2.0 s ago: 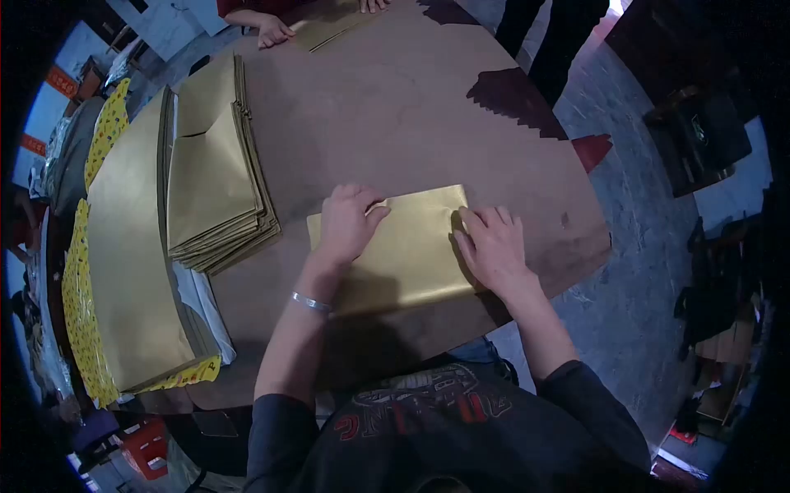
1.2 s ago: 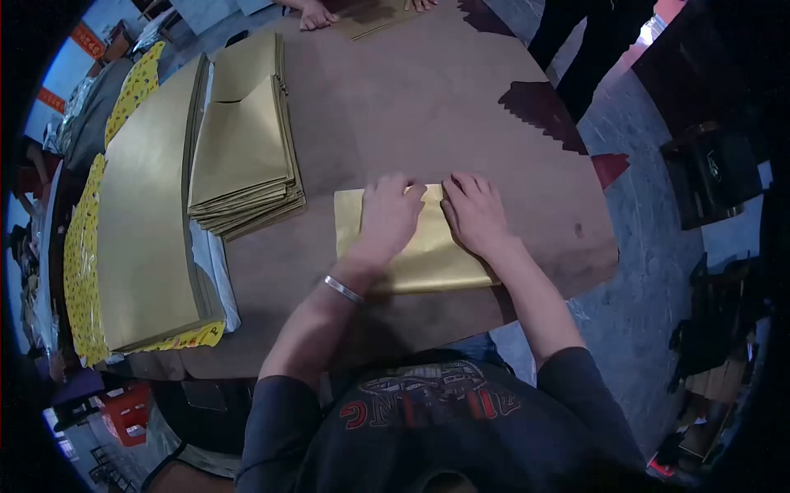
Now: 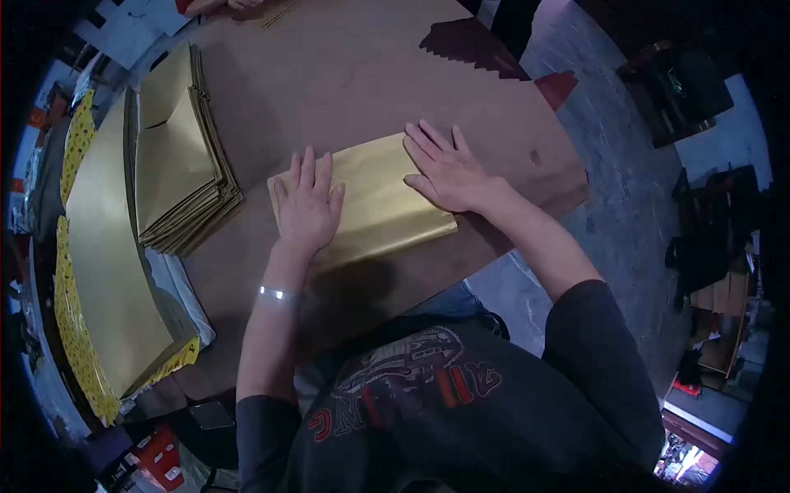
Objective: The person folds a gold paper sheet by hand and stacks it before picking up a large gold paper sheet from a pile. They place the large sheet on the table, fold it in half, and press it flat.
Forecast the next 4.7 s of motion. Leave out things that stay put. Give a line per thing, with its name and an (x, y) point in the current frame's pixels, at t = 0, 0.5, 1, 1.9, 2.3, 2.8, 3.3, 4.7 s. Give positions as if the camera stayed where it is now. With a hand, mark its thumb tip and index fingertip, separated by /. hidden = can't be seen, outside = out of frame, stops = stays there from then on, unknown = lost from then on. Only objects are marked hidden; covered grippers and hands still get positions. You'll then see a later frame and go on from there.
left hand: (339, 187)/(324, 155) (338, 192)/(324, 156) (363, 242)/(365, 219) (445, 278)/(452, 223) (453, 272)/(453, 215) (451, 278)/(451, 220) (452, 288)/(464, 234) (382, 239)/(366, 196)
right hand: (410, 179)/(411, 137) (354, 193)/(339, 155) stops

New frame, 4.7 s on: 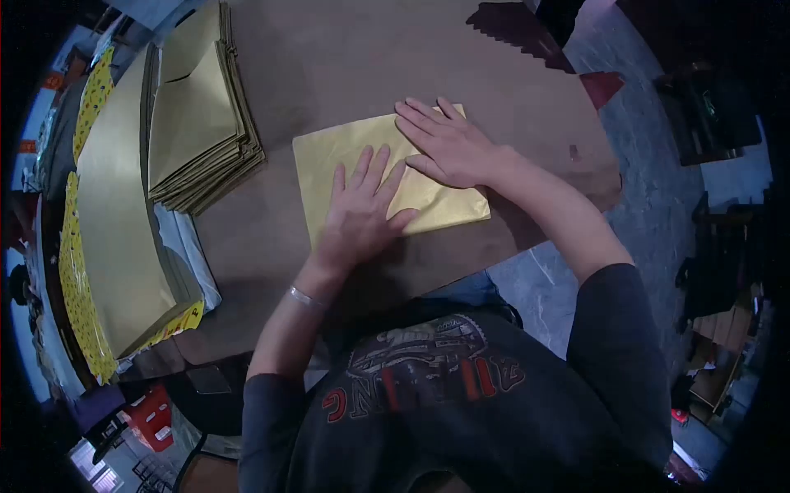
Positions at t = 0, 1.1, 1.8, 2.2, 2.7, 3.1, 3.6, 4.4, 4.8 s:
small folded gold paper sheet: (393, 176) (390, 176) (391, 175) (385, 170) (400, 190) (400, 190) (394, 191) (401, 178) (405, 183)
left hand: (412, 214)/(400, 168) (349, 212)/(340, 172) (370, 251)/(385, 228) (293, 219)/(299, 208) (300, 180)/(286, 168) (365, 190)/(354, 149) (348, 204)/(325, 166) (385, 255)/(381, 238) (448, 233)/(445, 202)
right hand: (412, 160)/(403, 116) (421, 202)/(430, 157) (477, 227)/(470, 182) (488, 196)/(486, 184) (477, 115)/(493, 83) (366, 196)/(371, 145) (410, 153)/(419, 111) (472, 140)/(474, 120) (504, 178)/(499, 162)

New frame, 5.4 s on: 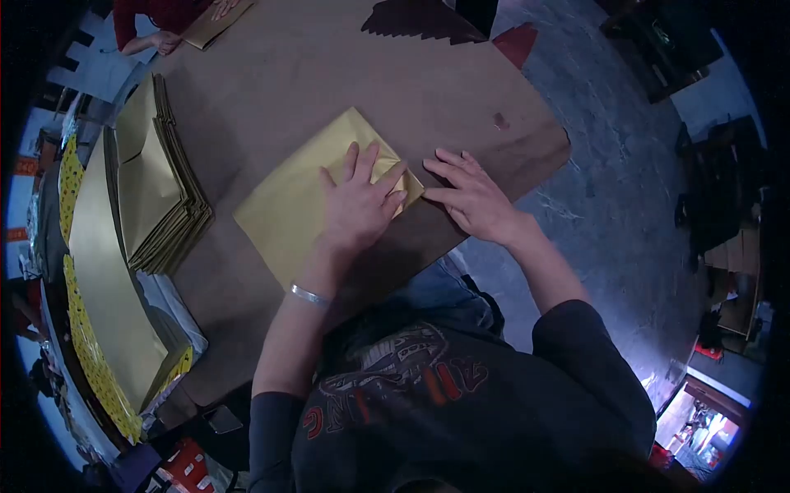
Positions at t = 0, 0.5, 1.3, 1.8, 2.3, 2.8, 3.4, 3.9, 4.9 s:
small folded gold paper sheet: (330, 195) (330, 190) (329, 189) (325, 199) (309, 210) (314, 213) (309, 212) (340, 188) (119, 209)
left hand: (400, 196)/(398, 166) (411, 184)/(412, 179) (418, 178)/(414, 174) unknown
right hand: (446, 203)/(429, 195) (447, 207)/(428, 196) (442, 207)/(424, 192) (440, 209)/(425, 194) (324, 151)/(329, 113) (325, 169)/(331, 125) (322, 155)/(316, 120) (369, 121)/(380, 114) (129, 247)/(130, 246)

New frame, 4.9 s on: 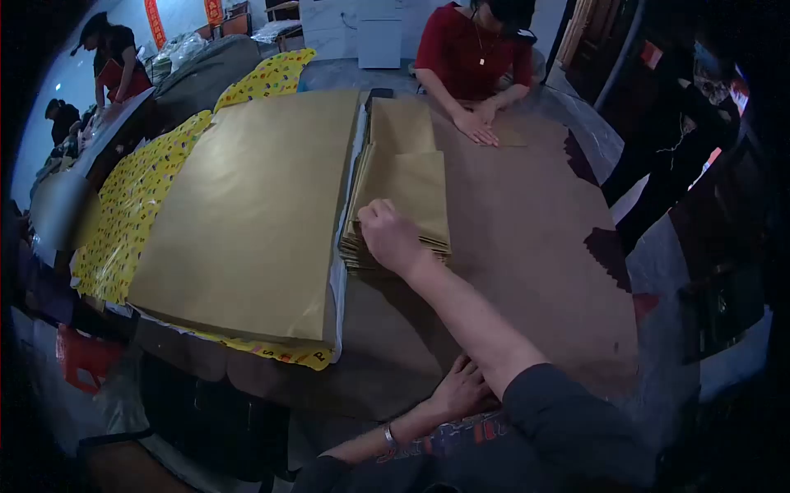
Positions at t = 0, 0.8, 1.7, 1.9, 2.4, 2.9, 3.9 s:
left hand: (496, 402)/(502, 376) (493, 401)/(501, 374) (288, 319)/(282, 314) (290, 316)/(282, 314) (267, 324)/(266, 321) (292, 319)/(286, 314) (287, 311)/(280, 309)
right hand: (367, 223)/(369, 223) (361, 244)/(366, 229) (381, 317)/(378, 306) (345, 296)/(334, 280) (305, 290)/(309, 282) (304, 282)/(308, 275) (322, 299)/(313, 283)

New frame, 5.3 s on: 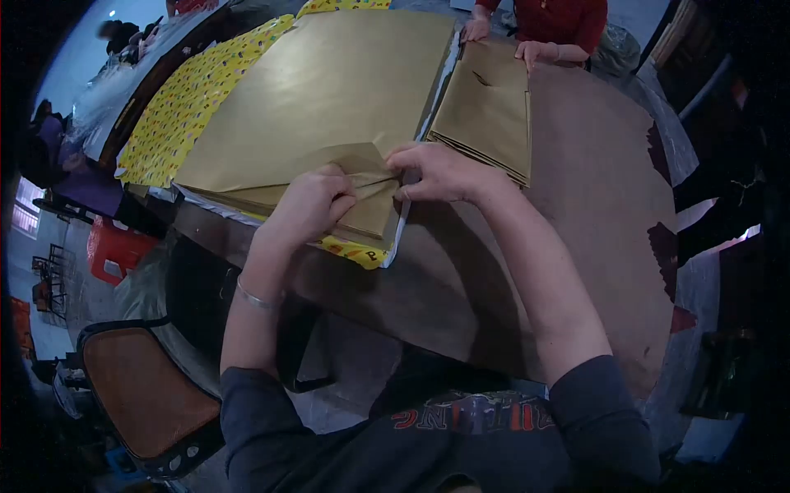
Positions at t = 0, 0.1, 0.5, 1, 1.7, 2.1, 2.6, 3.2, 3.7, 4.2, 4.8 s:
large gold paper sheet: (323, 105) (323, 105) (323, 104) (316, 108) outside (534, 7) (610, 123) (638, 205) (593, 236) (588, 238) (583, 232)
left hand: (351, 200)/(346, 198) (351, 200)/(346, 198) (325, 193)/(314, 167) (362, 231)/(357, 193) (118, 38)/(128, 8) unknown
right hand: (400, 196)/(393, 175) (398, 195)/(392, 174) (385, 195)/(378, 182) (376, 201)/(365, 186) unknown

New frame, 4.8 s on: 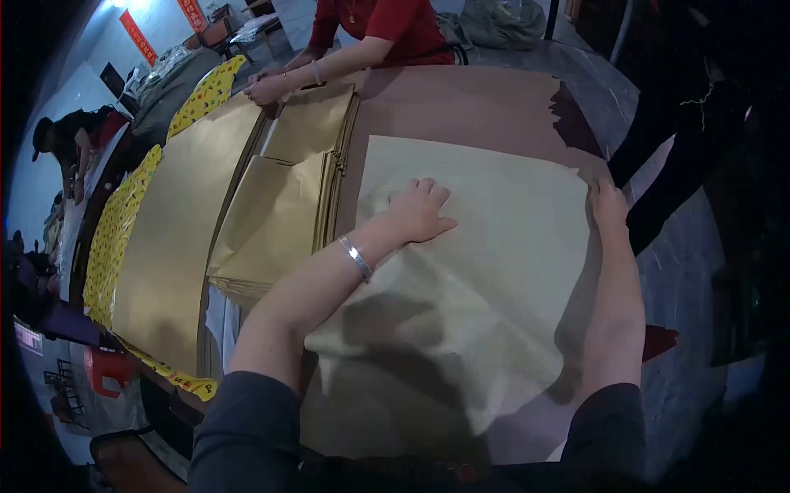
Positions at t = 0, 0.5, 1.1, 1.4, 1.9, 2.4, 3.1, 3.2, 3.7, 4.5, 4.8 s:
large gold paper sheet: (457, 290) (465, 298) (444, 330) (431, 360) (447, 373) (443, 400) (476, 446) (484, 452) (462, 466) outside outside
left hand: (452, 226)/(444, 197) (444, 225)/(434, 197) (289, 374)/(282, 344) (307, 425)/(297, 377) (319, 483)/(323, 472) (311, 489)/(293, 457) (259, 475)/(277, 454) (252, 474)/(270, 446) (226, 444)/(226, 424) outside outside
right hand: (596, 184)/(601, 188) (556, 214)/(561, 204) (547, 220)/(550, 208) (541, 226)/(546, 213) (450, 305)/(451, 269) (411, 352)/(413, 311) (585, 470)/(605, 443) (574, 470)/(594, 449) (563, 483)/(570, 474) outside outside

